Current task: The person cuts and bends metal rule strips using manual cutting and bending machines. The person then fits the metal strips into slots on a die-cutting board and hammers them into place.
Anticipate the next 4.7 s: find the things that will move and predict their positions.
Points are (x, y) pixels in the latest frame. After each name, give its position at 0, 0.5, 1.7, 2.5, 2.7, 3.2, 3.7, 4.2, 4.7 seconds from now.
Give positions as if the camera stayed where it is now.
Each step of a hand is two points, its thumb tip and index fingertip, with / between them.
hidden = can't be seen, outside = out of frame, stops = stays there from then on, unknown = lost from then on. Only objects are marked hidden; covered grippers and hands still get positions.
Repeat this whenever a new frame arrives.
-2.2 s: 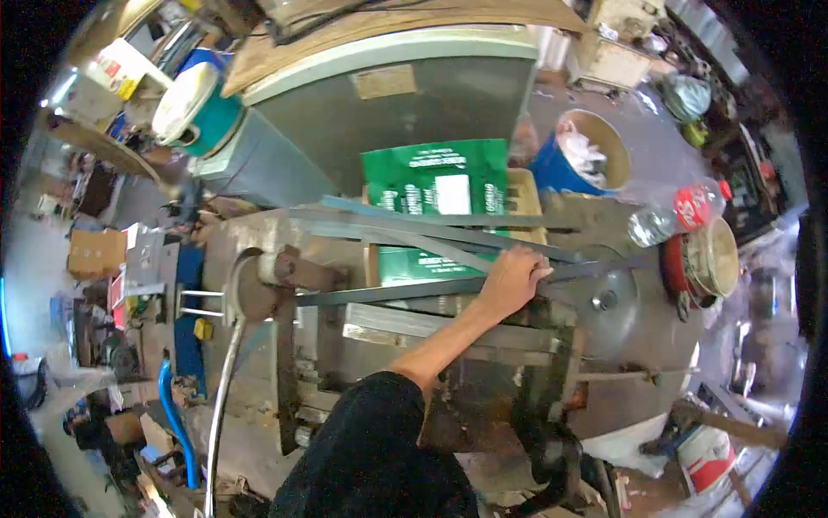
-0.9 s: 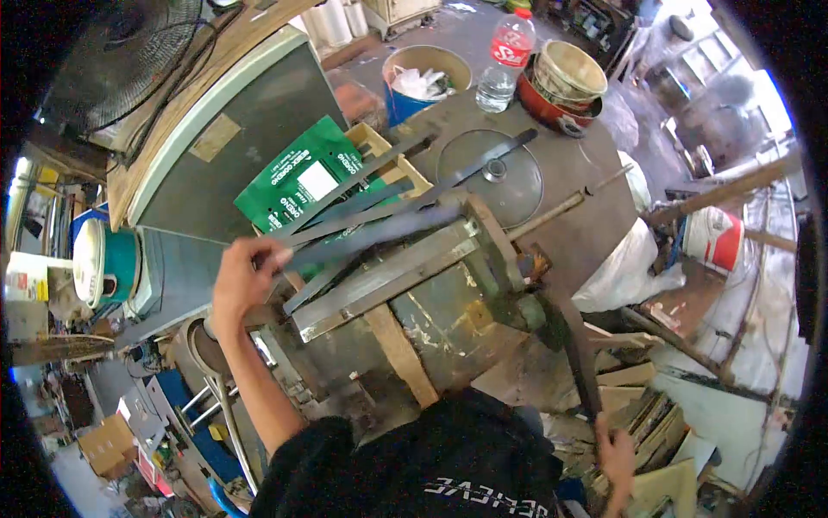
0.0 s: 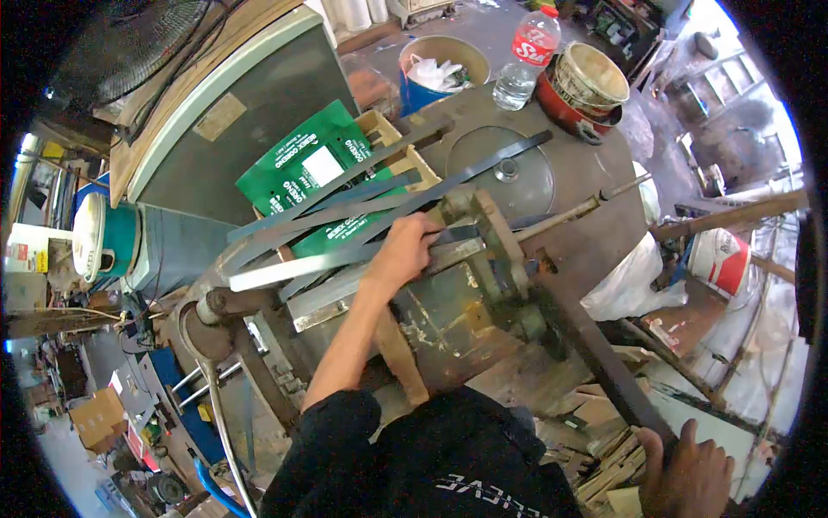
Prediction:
short dark steel rule strip: (349, 256) (449, 241) (415, 244) outside outside outside outside outside outside
dark iron lever of the rule cutter: (608, 363) (602, 350) (557, 371) hidden hidden hidden (534, 435) stops
left hand: (433, 237)/(439, 226) (436, 256)/(446, 233) (436, 245)/(437, 227) outside outside outside (181, 509)/(177, 495) (181, 507)/(177, 495) (158, 493)/(180, 491)
right hand: (654, 431)/(696, 420) (651, 422)/(688, 416) (554, 414)/(561, 414) outside outside outside outside outside (176, 514)/(177, 511)

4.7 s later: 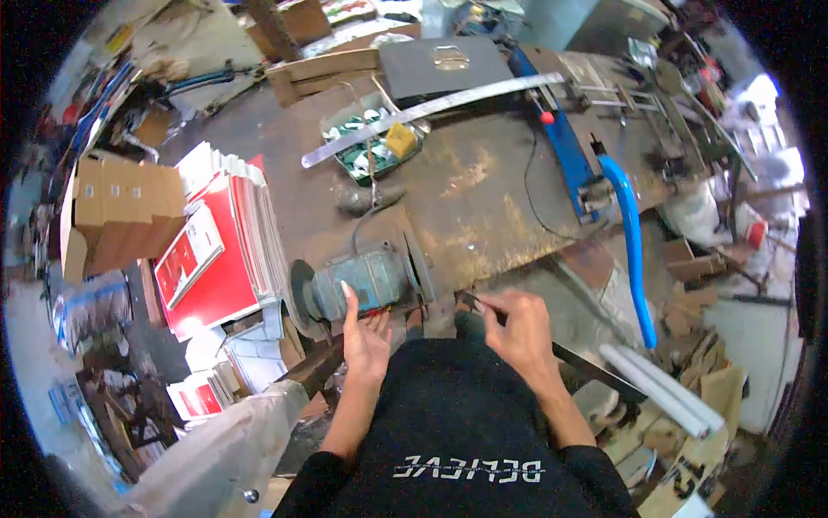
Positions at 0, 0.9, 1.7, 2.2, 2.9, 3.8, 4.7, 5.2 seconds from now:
short dark steel rule strip: (559, 351) (518, 365) (540, 343) (539, 202) (572, 123) (564, 81) (556, 87) (552, 82)
long shiny steel rule strip: (430, 107) (430, 107) (430, 107) (430, 107) (597, 103) (613, 196) stops
blue handle of the rule bender: (634, 246) (634, 246) (634, 246) (634, 246) (634, 246) (606, 227) (612, 235) (602, 243)
left hand: (344, 294)/(373, 309) (349, 292)/(366, 308) (367, 304)/(386, 308) (558, 199)/(549, 195) (579, 114)/(570, 119) (567, 83)/(564, 79) (560, 87)/(564, 83) (555, 83)/(562, 79)
right hand: (482, 311)/(482, 302) (455, 307)/(455, 296) (478, 328)/(471, 321) (600, 138)/(584, 132) (679, 123)/(672, 124) (629, 267)/(626, 286) (646, 260)/(652, 285) (640, 263)/(648, 288)

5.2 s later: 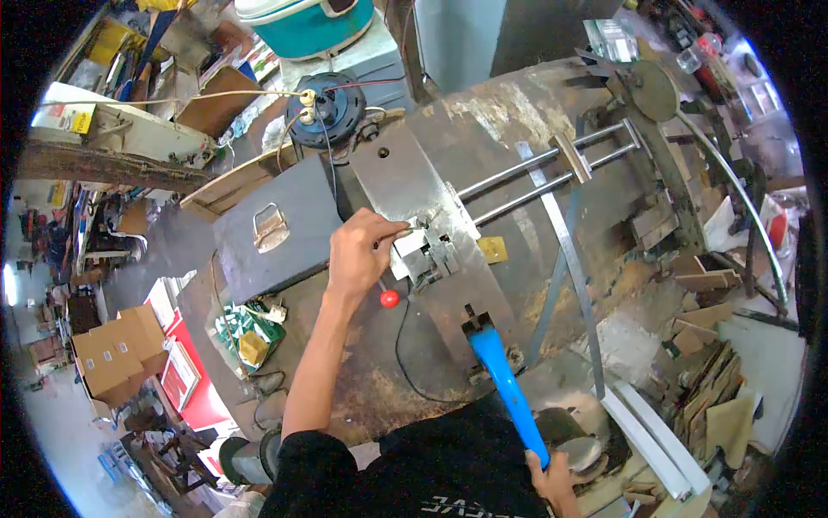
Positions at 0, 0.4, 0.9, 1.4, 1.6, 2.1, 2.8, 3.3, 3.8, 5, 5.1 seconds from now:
short dark steel rule strip: (383, 241) (380, 237) (391, 244) outside outside outside outside outside outside outside outside
blue handle of the rule bender: (511, 395) (512, 396) (518, 403) (532, 504) stops
left hand: (393, 235)/(404, 225) (390, 233)/(400, 222) (393, 242)/(409, 227) outside outside outside outside outside outside outside outside
right hand: (526, 456)/(544, 467) (526, 458)/(546, 464) (527, 458)/(542, 467) outside outside outside outside outside outside outside outside

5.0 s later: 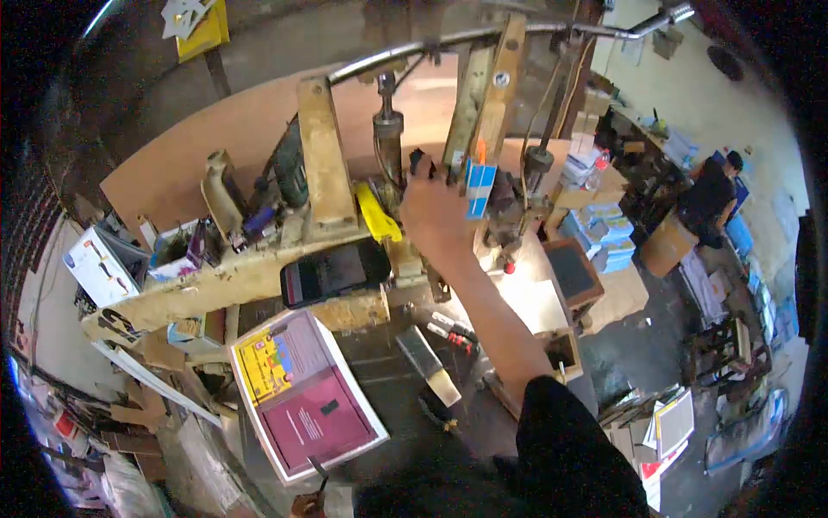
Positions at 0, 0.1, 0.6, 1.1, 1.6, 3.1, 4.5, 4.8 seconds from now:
short dark steel rule strip: (321, 486) (319, 494) (333, 509) outside (333, 493) (356, 458) stops
metal pliers with red and black grips: (453, 334) (453, 334) (453, 334) (453, 334) (453, 334) (469, 379) (449, 453) (491, 407)
left hand: (314, 496)/(314, 493) (320, 499)/(319, 499) (333, 513)/(332, 513) outside (352, 477)/(348, 463) (358, 466)/(353, 457) (360, 466)/(357, 457) (365, 458)/(361, 444)
right hand: (412, 187)/(428, 154) (407, 207)/(419, 200) (441, 426)/(453, 419) (301, 349)/(295, 337) (285, 344)/(288, 336) (453, 410)/(453, 394) (456, 467)/(439, 447) (491, 432)/(483, 408)

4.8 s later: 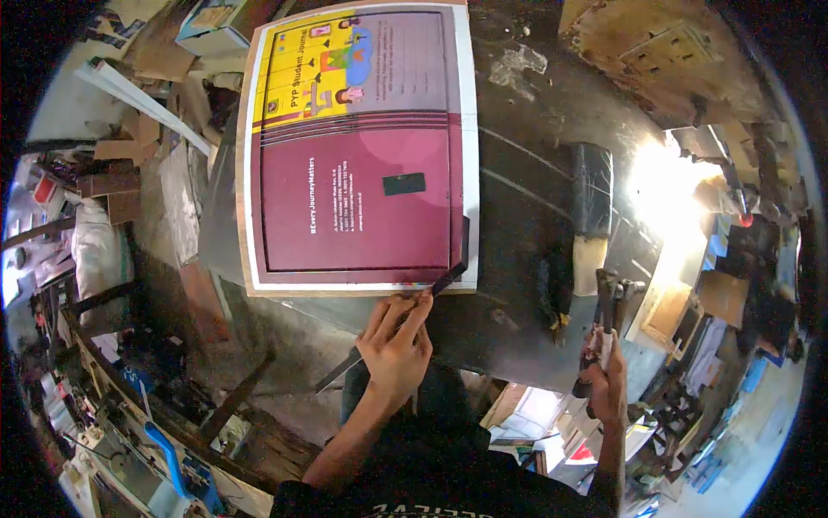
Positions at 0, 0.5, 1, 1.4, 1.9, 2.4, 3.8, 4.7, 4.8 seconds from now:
short dark steel rule strip: (408, 311) (409, 305) (447, 348) (451, 355) (447, 362) (413, 303) (478, 356) (421, 301) (423, 303)
metal pliers with red and black grips: (602, 330) (601, 330) (544, 363) (524, 372) (519, 371) (590, 326) (533, 370) (592, 325) (600, 321)
left hand: (415, 313)/(428, 291) (413, 308)/(426, 286) (443, 362)/(445, 343) (429, 369)/(435, 349) (439, 375)/(440, 356) (413, 312)/(423, 294) (457, 373)/(464, 349) (417, 306)/(429, 288) (422, 310)/(434, 292)
right hand: (589, 368)/(600, 328) (591, 357)/(604, 324) (544, 403)/(550, 343) (542, 414)/(531, 342) (536, 405)/(525, 356) (581, 362)/(586, 321) (553, 412)/(540, 349) (587, 365)/(589, 330) (592, 363)/(596, 329)

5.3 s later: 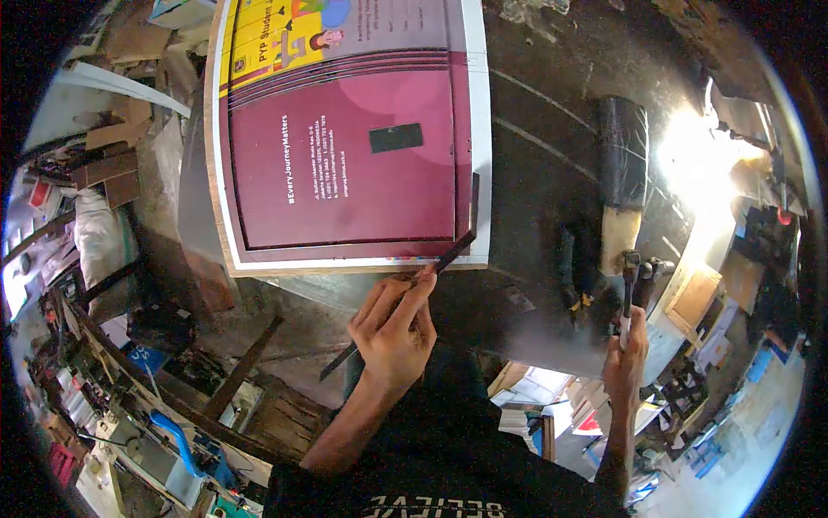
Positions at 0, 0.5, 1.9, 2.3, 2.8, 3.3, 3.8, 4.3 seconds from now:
short dark steel rule strip: (420, 280) (422, 280) (407, 297) (409, 294) (407, 299) (397, 310) (346, 287) (341, 276)
metal pliers with red and black grips: (627, 304) (624, 305) (598, 338) (598, 338) (598, 338) (598, 338) (598, 338) hidden
left hand: (420, 289)/(430, 268) (421, 286)/(432, 268) (424, 297)/(426, 276) (427, 298)/(425, 274) (426, 298)/(424, 274) (432, 311)/(431, 284) (415, 314)/(420, 277) (392, 315)/(396, 286)
right hand: (615, 338)/(620, 311) (612, 321)/(640, 309) (442, 232)/(434, 223) (435, 232)/(433, 230) (436, 235)/(446, 236) (413, 247)/(404, 237) (511, 315)/(517, 260) (502, 364)/(506, 338)

